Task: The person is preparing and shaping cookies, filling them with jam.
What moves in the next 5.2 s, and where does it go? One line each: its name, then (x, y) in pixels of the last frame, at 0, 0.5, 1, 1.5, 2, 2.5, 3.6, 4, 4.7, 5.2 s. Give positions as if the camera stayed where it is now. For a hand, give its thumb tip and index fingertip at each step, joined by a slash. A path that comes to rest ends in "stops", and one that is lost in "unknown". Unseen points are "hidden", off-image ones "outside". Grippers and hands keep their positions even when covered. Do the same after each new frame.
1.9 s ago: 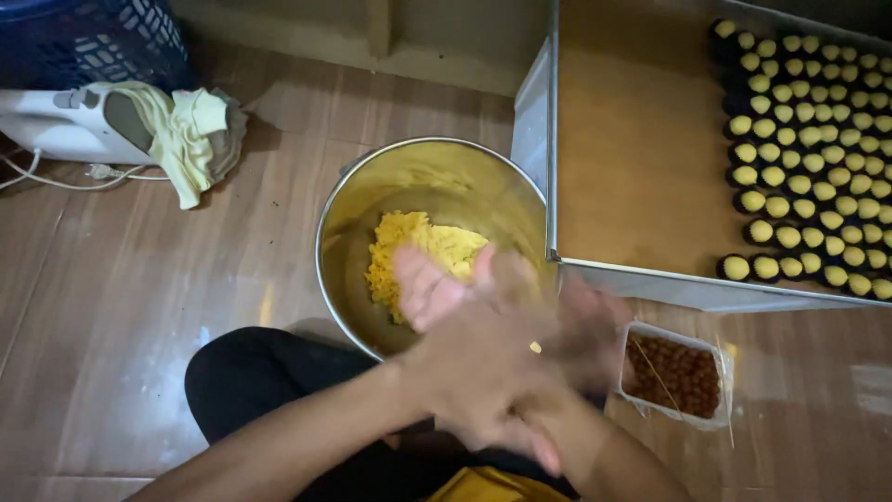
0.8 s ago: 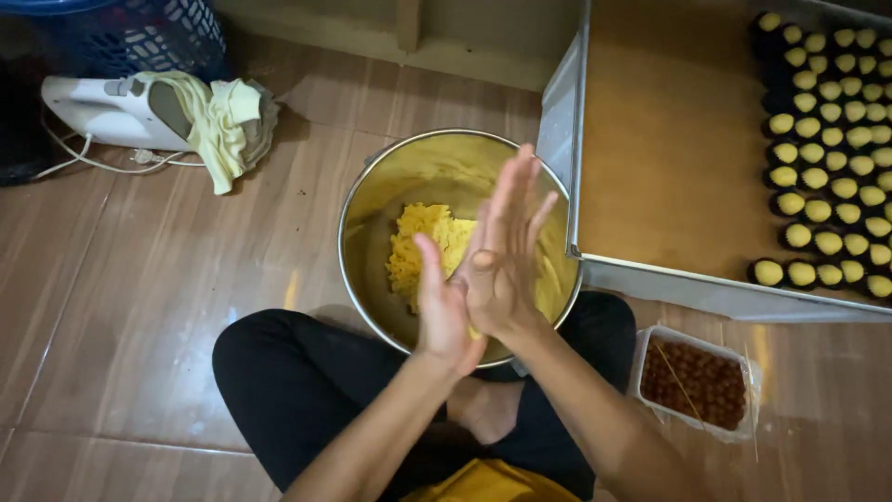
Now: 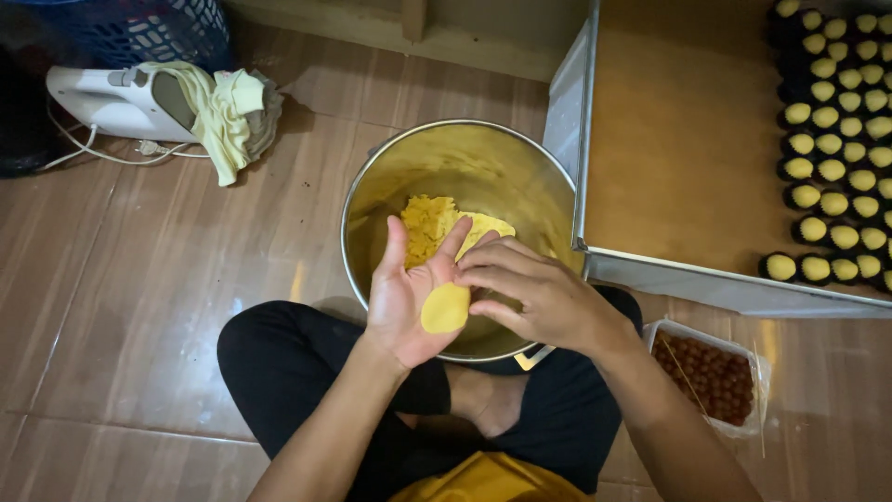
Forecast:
small piece of yellow dough: (445, 308) (418, 296) (408, 295) (376, 299) (390, 295) (375, 292) (365, 295) (366, 298) (466, 333) (471, 345)
thin wooden skewer: (680, 372) (680, 372) (680, 372) (680, 372) (680, 372) (702, 371) (685, 364) (704, 363) (596, 395) (504, 375)
brown jam ball: hidden hidden hidden hidden hidden hidden hidden hidden (573, 366) (469, 351)
left hand: (384, 219)/(476, 217) (357, 215)/(448, 201) (344, 220)/(427, 192) (339, 234)/(386, 204) (385, 254)/(385, 205) (363, 248)/(375, 215) (348, 248)/(363, 216) (350, 251)/(363, 219) (414, 262)/(462, 223) (436, 271)/(495, 233)
right hand: (472, 317)/(459, 281) (479, 309)/(476, 291) (508, 284)/(496, 266) (573, 349)/(583, 321) (719, 402)/(745, 387) (742, 398)/(738, 395) (706, 377)/(705, 369) (724, 386)/(724, 376) (637, 418)/(629, 400) (541, 391)/(533, 379)

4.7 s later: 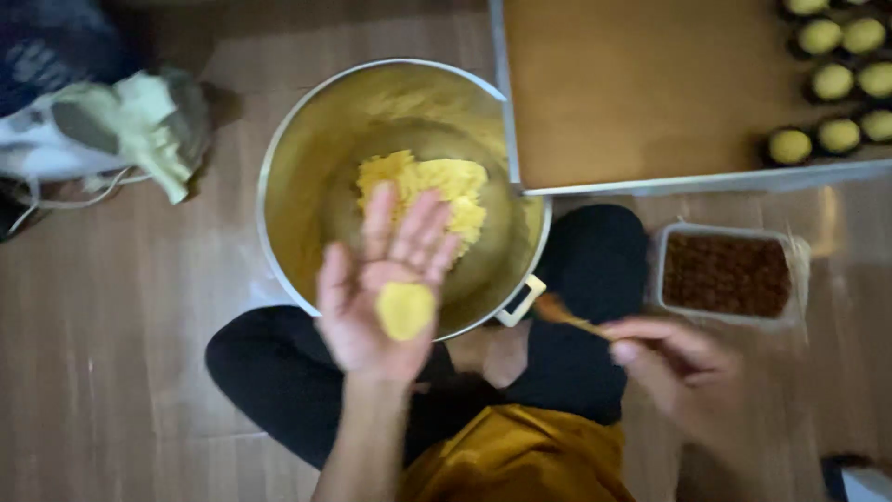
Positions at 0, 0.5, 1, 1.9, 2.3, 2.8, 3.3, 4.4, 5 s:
small piece of yellow dough: (404, 310) (402, 326) (417, 334) (405, 320) (399, 319) (398, 312) (371, 313) (393, 311) (388, 315)
thin wooden skewer: (587, 326) (477, 334) (484, 334) (745, 288) (715, 291) (658, 298) stops
brown jam ball: (549, 307) (424, 323) (415, 321) (396, 316) (401, 319) (403, 314) (379, 317) (398, 319) (390, 322)
left hand: (319, 251)/(371, 190) (337, 258)/(403, 193) (435, 335)/(417, 198) (403, 306)/(377, 189) (299, 266)/(368, 184) (259, 289)/(332, 186) (253, 293)/(321, 187) (324, 247)/(391, 190) (313, 241)/(386, 185)
right hand: (625, 347)/(615, 329) (507, 347)/(495, 337) (513, 348)/(497, 332) (783, 311)/(777, 295) (634, 286)/(630, 261) (432, 330)/(420, 284) (407, 328)/(393, 298) (413, 319)/(392, 284) (404, 321)/(402, 300)

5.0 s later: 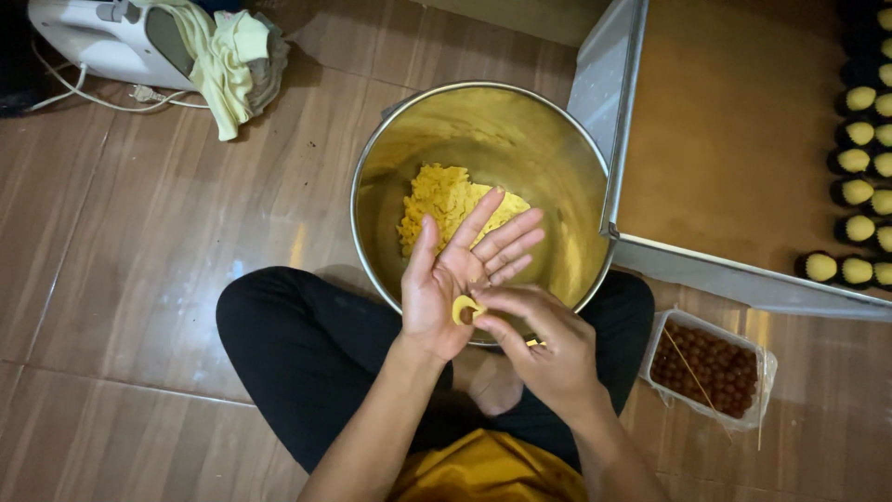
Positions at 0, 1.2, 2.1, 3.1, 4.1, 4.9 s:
small piece of yellow dough: (467, 308) (455, 290) (462, 302) (498, 257) stops
brown jam ball: (467, 315) (461, 290) (458, 305) hidden hidden hidden
left hand: (422, 217)/(499, 190) (419, 220)/(475, 196) (403, 219)/(466, 186) (416, 238)/(471, 199) (497, 275)/(499, 241) (496, 269)/(494, 230)
right hand: (480, 319)/(487, 299) (475, 317)/(467, 282) (478, 313)/(468, 290) (505, 272)/(504, 239) (526, 262)/(535, 207) (525, 268)/(511, 246)

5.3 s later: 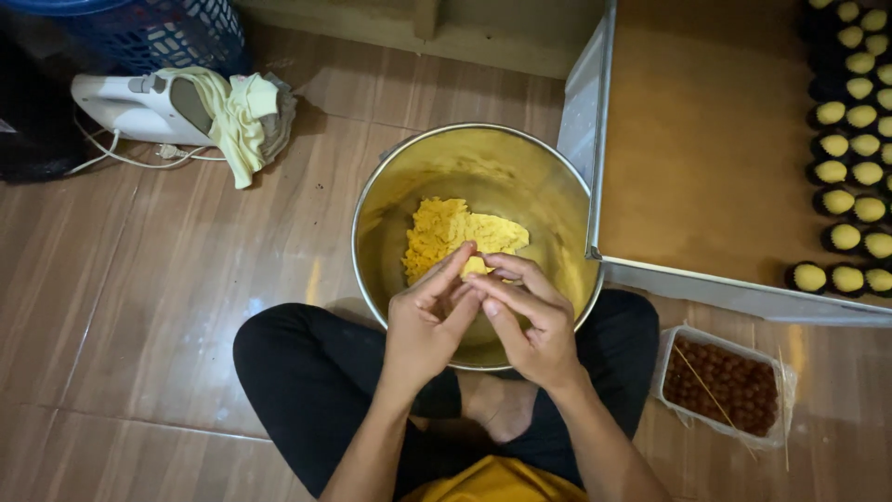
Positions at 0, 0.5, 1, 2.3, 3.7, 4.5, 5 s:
small piece of yellow dough: (475, 269) (488, 275) (496, 275) (486, 288) (521, 304) hidden hidden
left hand: (474, 288)/(469, 245) (479, 296)/(477, 245) (491, 299)/(489, 245) (497, 310)/(496, 264) (534, 328)/(519, 258) (601, 429)/(601, 329) (587, 421)/(645, 342)
right hand: (493, 299)/(477, 276) (497, 284)/(493, 255) (498, 287)/(493, 265) (496, 291)/(494, 236) (545, 232)/(483, 218) (597, 296)/(525, 204) (625, 282)/(527, 215)

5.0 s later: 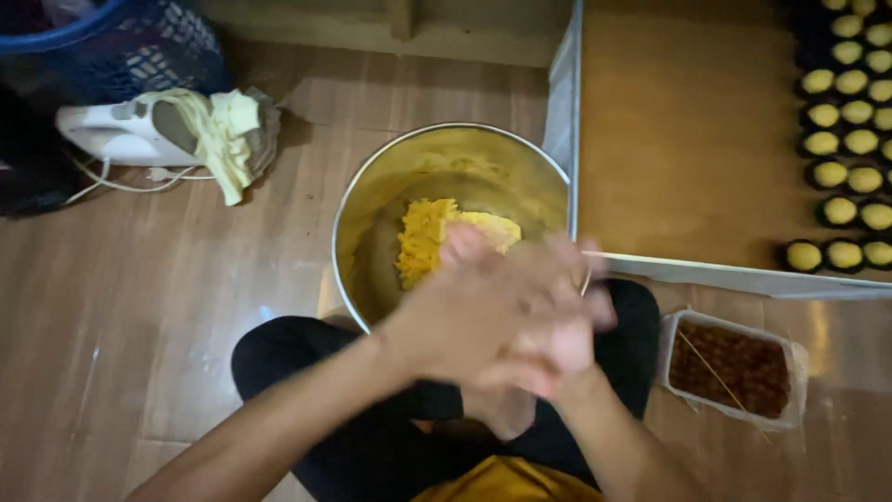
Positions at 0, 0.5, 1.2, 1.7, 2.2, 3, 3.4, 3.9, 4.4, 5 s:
left hand: (561, 426)/(613, 339) (535, 401)/(591, 339) (580, 484)/(630, 365) (581, 473)/(615, 365) (593, 461)/(635, 360) (591, 494)/(654, 388) (582, 475)/(647, 383) (613, 484)/(666, 373) (601, 486)/(658, 393) (591, 501)/(646, 405)
right hand: (587, 280)/(488, 221) (572, 294)/(493, 222) (585, 310)/(492, 219) (616, 319)/(540, 245) unknown

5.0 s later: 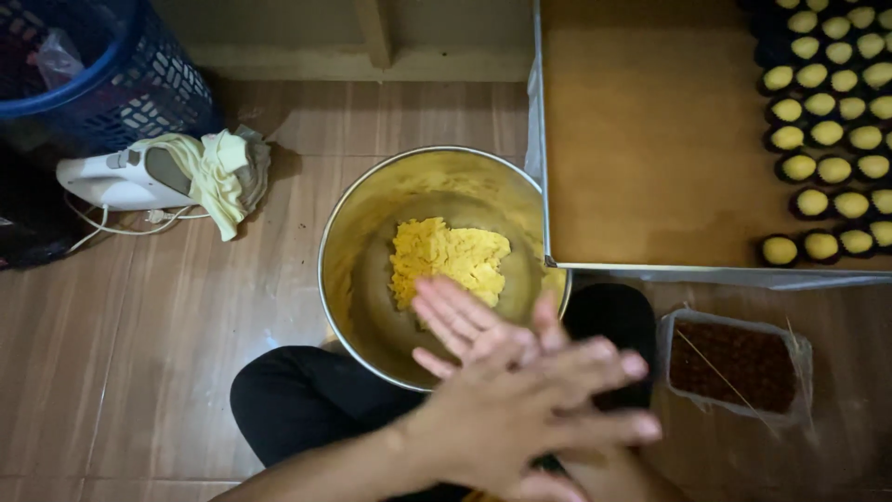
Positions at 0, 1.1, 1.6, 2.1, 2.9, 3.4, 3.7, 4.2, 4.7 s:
left hand: (582, 488)/(628, 388) (566, 446)/(593, 324) (572, 348)/(529, 258) (569, 455)/(615, 347) outside/(647, 405) outside/(656, 432) outside/(664, 435) (606, 488)/(650, 370) (595, 485)/(650, 388)
right hand: (548, 307)/(432, 288) (573, 328)/(487, 255) (567, 295)/(454, 260) (564, 318)/(467, 270) (555, 321)/(454, 287) (569, 305)/(457, 295) (580, 298)/(475, 279) (541, 295)/(441, 297) (553, 313)/(464, 288)

